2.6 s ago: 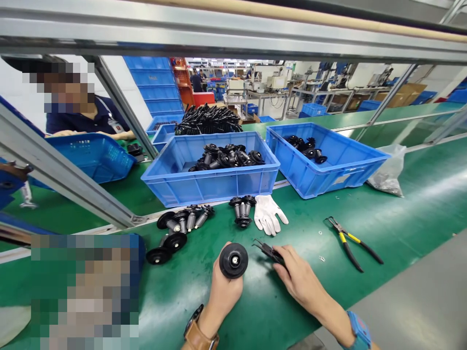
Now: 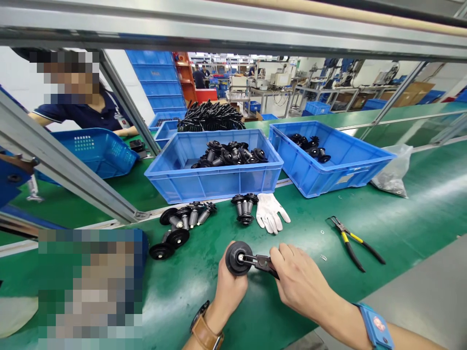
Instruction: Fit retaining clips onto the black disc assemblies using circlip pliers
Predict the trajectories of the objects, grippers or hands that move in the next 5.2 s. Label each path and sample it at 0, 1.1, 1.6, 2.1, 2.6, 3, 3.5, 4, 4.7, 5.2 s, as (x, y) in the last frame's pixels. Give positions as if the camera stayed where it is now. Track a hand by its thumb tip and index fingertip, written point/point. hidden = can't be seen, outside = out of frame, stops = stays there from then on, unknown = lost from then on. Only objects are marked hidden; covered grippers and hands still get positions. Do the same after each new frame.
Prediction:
black disc assembly: (239, 258) (236, 261) (235, 267) (236, 261) (239, 261) (240, 261) (240, 262) (216, 217) hidden hidden
black-handled circlip pliers: (271, 265) (268, 275) (269, 283) (283, 263) stops
left hand: (245, 261)/(247, 250) (242, 268)/(244, 262) (244, 267)/(245, 267) (248, 263)/(242, 251) (254, 265)/(249, 258) (256, 265)/(252, 263) (256, 265)/(252, 264) (229, 213)/(228, 215) (191, 152)/(197, 157) (215, 217)/(213, 212)
right hand: (284, 269)/(276, 269) (280, 280)/(274, 279) (277, 283)/(269, 272) (279, 266)/(283, 253) (279, 267)/(285, 254) (281, 267)/(287, 253) (282, 268)/(287, 254) (280, 264)/(284, 253) (282, 268)/(285, 255) (283, 266)/(284, 254)

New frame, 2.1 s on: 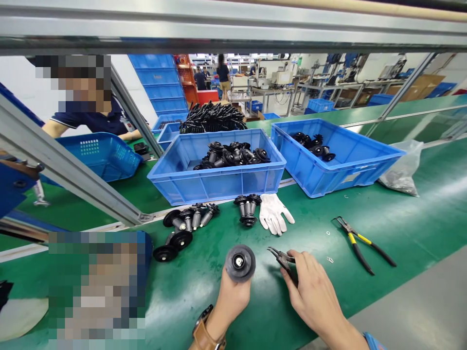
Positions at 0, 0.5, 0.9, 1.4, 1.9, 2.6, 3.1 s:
black disc assembly: (240, 263) (243, 263) (244, 264) (243, 264) (218, 219) hidden hidden
left hand: (252, 265)/(246, 253) (258, 268)/(253, 261) (260, 268)/(256, 265) (261, 268)/(256, 267) (231, 215)/(231, 217) (192, 154)/(199, 159) (218, 218)/(215, 214)

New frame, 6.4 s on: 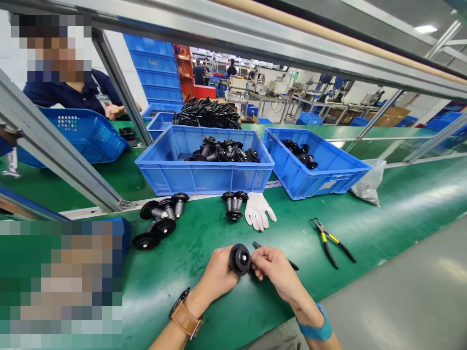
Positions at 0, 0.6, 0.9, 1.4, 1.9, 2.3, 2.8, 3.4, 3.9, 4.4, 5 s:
black disc assembly: (239, 260) (237, 257) (237, 256) (235, 250) (230, 243) (232, 244) (233, 245) (233, 246) (234, 246) (240, 258) (238, 253)
black-handled circlip pliers: (271, 259) (271, 259) (271, 259) (271, 259) (274, 264) (269, 266) (269, 266) (269, 266) (270, 267) (274, 271) (270, 268)
small metal retaining clip: hidden (251, 264) (251, 263) (249, 260) (248, 258) (247, 256) (247, 256) (247, 256) (248, 257) (249, 261) (246, 256)
left hand: (235, 267)/(240, 268) (228, 265)/(232, 267) (252, 264)/(246, 273) (254, 255)/(244, 266) (247, 245)/(242, 256) (248, 247)/(244, 260) (249, 249)/(244, 262) (250, 250)/(245, 263) (250, 251)/(246, 263) (242, 262)/(245, 262) (235, 258)/(243, 250)
right hand: (248, 256)/(253, 264) (250, 260)/(254, 269) (256, 262)/(256, 269) (264, 265)/(269, 244) (269, 268)/(270, 261) (267, 270)/(265, 258) (268, 270)/(265, 257) (269, 270)/(265, 257) (275, 269)/(268, 256) (274, 276)/(270, 268) (271, 273)/(270, 272)

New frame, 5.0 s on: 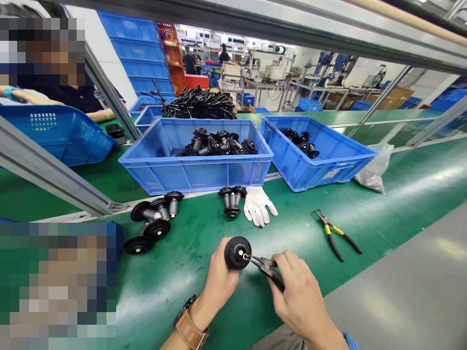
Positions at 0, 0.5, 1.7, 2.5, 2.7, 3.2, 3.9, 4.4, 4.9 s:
black disc assembly: (238, 253) (236, 255) (234, 255) (234, 253) (234, 254) (235, 253) (231, 269) (229, 266) (228, 265)
black-handled circlip pliers: (272, 269) (268, 271) (266, 272) (265, 271) (265, 271) (265, 269) (264, 274) (261, 274) (260, 273)
small metal retaining clip: (245, 257) (239, 257) (238, 256) (237, 253) (238, 254) (238, 253) (234, 269) (230, 267) (231, 266)
left hand: (235, 258)/(242, 249) (234, 261)/(242, 251) (235, 260)/(240, 254) (232, 260)/(240, 250) (231, 260)/(240, 251) (231, 259)/(239, 249) (240, 267)/(246, 265) stops
right hand: (273, 273)/(272, 272) (275, 274)/(268, 272) (279, 278)/(271, 278) (278, 277)/(269, 275) (278, 277)/(270, 275) (276, 274)/(268, 272) (276, 276)/(267, 277) stops

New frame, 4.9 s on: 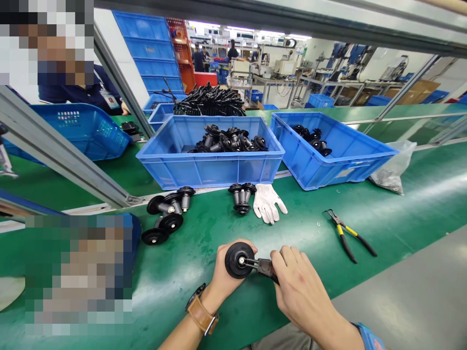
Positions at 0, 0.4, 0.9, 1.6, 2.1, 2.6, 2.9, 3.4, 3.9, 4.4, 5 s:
black disc assembly: (239, 260) (241, 260) (236, 260) (233, 259) (231, 256) (229, 254) (230, 255) (237, 254) stops
black-handled circlip pliers: (271, 268) (272, 269) (264, 277) (258, 281) (276, 269) (304, 247) stops
yellow-and-black circlip pliers: (344, 229) (344, 229) (344, 229) (344, 229) (344, 229) (344, 231) (348, 229) (292, 279) (279, 273) (277, 275) (274, 276)
left hand: (250, 259)/(255, 257) (250, 260)/(256, 257) (242, 258)/(249, 248) (240, 255)/(245, 247) (243, 252)/(247, 246) (245, 245)/(247, 247) (245, 248)/(247, 248) (243, 255)/(250, 247) stops
right hand: (282, 274)/(274, 273) (284, 272)/(275, 270) (278, 285)/(270, 284) (270, 290)/(264, 285) (276, 270)/(276, 263) (327, 233)/(345, 226) (343, 230)/(348, 224) (283, 280)/(279, 268) (276, 274)/(272, 264) (277, 278)/(272, 268) (276, 279)/(271, 275)

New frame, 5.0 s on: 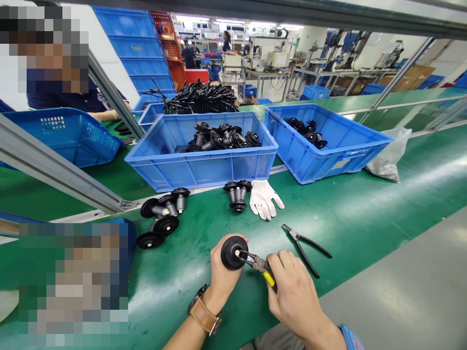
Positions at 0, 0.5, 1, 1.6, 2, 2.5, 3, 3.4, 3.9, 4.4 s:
black disc assembly: (234, 253) (233, 252) (234, 252) (234, 254) (233, 254) (234, 254) (239, 257) (241, 259) (241, 260) (241, 264)
yellow-and-black circlip pliers: (270, 273) (270, 274) (271, 272) (299, 258) (298, 259) (296, 260) (285, 275) (277, 287) (276, 289) (278, 294)
left hand: (240, 252)/(246, 245) (242, 252)/(247, 244) (242, 253)/(247, 244) (249, 251)/(249, 250) (253, 249)/(248, 254) (256, 252)/(247, 252) (246, 259)/(252, 252) (245, 259)/(252, 252) (245, 259)/(253, 252) (247, 255)/(253, 254)
right hand: (274, 276)/(268, 272) (271, 275)/(266, 269) (270, 273)/(265, 267) (289, 257)/(291, 248) (289, 261)/(291, 250) (286, 262)/(290, 251) (278, 276)/(278, 265) (272, 287)/(270, 278) (269, 290)/(269, 285) (267, 297)/(273, 302)

